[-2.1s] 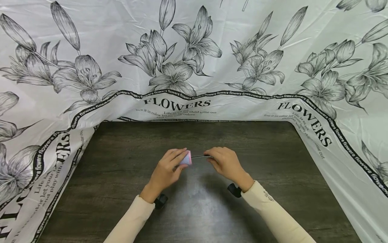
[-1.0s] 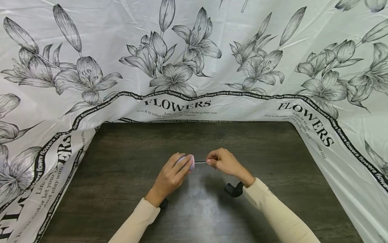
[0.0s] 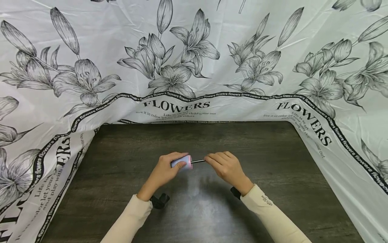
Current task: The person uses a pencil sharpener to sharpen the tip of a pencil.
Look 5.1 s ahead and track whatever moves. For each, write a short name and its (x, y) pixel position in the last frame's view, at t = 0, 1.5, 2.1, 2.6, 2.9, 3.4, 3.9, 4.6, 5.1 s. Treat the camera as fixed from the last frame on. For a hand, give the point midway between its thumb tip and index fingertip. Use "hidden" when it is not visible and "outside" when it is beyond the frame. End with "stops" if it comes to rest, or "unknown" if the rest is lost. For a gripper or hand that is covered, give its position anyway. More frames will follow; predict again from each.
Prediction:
lavender and pink pencil sharpener: (182, 163) (184, 162) (182, 167) (186, 165) (186, 166) (179, 168) (179, 177) (185, 166) (182, 163)
black pencil: (205, 160) (204, 160) (204, 164) (205, 166) (205, 166) (202, 164) (203, 171) (204, 166) (204, 159)
left hand: (184, 159) (182, 164) (184, 167) (186, 164) (186, 166) (181, 167) (183, 175) (185, 167) (184, 162)
right hand: (202, 159) (199, 163) (199, 163) (199, 169) (198, 169) (201, 164) (199, 172) (199, 168) (198, 161)

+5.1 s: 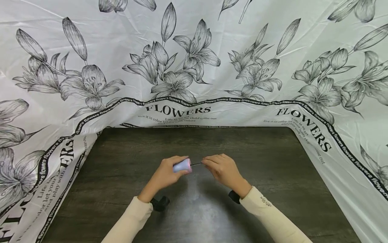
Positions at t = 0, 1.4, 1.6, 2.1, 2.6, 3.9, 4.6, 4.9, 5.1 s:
lavender and pink pencil sharpener: (182, 166) (191, 170) (187, 168) (184, 171) (182, 173) (182, 175) (190, 173) (190, 170) (185, 167)
black pencil: (204, 162) (210, 171) (207, 167) (206, 168) (205, 173) (204, 170) (209, 173) (209, 171) (206, 167)
left hand: (185, 165) (191, 173) (189, 169) (186, 168) (187, 171) (185, 171) (191, 174) (191, 172) (189, 168)
right hand: (199, 164) (202, 175) (202, 170) (202, 168) (200, 173) (201, 168) (205, 174) (203, 171) (202, 169)

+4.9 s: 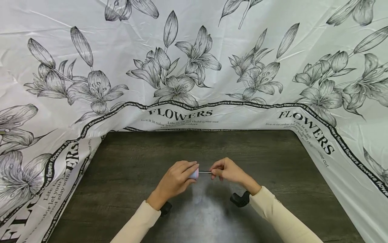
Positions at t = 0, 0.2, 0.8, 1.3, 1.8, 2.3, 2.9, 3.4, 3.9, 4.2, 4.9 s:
lavender and pink pencil sharpener: (192, 172) (187, 169) (186, 174) (193, 173) (188, 171) (184, 173) (188, 171) (190, 172) (185, 171) (186, 170) (193, 177)

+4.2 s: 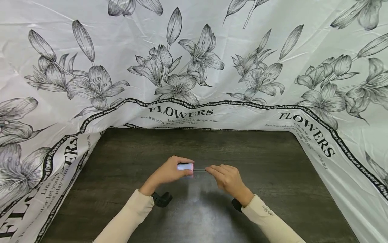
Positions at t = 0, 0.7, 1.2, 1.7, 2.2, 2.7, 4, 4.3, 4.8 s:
lavender and pink pencil sharpener: (185, 169) (192, 176) (184, 168) (181, 174) (189, 178) (185, 171) (184, 167) (189, 172) (185, 166)
black pencil: (206, 171) (210, 176) (206, 169) (203, 172) (210, 179) (207, 170) (206, 168) (211, 172) (206, 166)
left hand: (190, 169) (195, 175) (190, 167) (187, 169) (194, 178) (190, 169) (189, 167) (194, 174) (188, 165)
right hand: (204, 171) (205, 176) (203, 169) (201, 171) (204, 180) (202, 172) (200, 169) (204, 174) (201, 166)

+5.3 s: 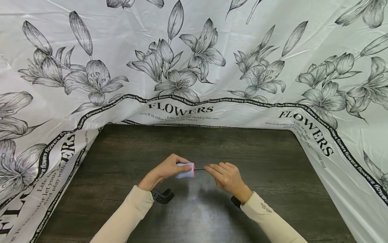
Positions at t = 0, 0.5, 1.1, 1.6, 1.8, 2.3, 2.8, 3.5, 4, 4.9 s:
left hand: (188, 167) (194, 174) (189, 165) (186, 170) (187, 172) (193, 174) (188, 167) (188, 171) (193, 174) (189, 169)

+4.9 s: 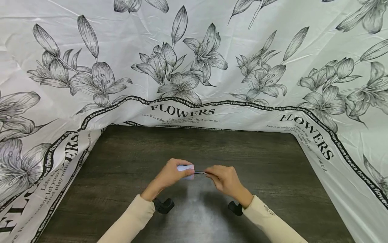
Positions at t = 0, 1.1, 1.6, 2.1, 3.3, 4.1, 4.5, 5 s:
lavender and pink pencil sharpener: (186, 171) (184, 170) (185, 169) (192, 171) (181, 170) (193, 177) (186, 167) (183, 176)
black pencil: (207, 173) (206, 167) (207, 165) (210, 170) (205, 170) (214, 177) (208, 168) (206, 172)
left hand: (191, 170) (187, 164) (189, 163) (195, 172) (186, 167) (196, 178) (192, 169) (188, 171)
right hand: (200, 175) (203, 167) (199, 163) (200, 171) (202, 169) (207, 179) (204, 172) (203, 171)

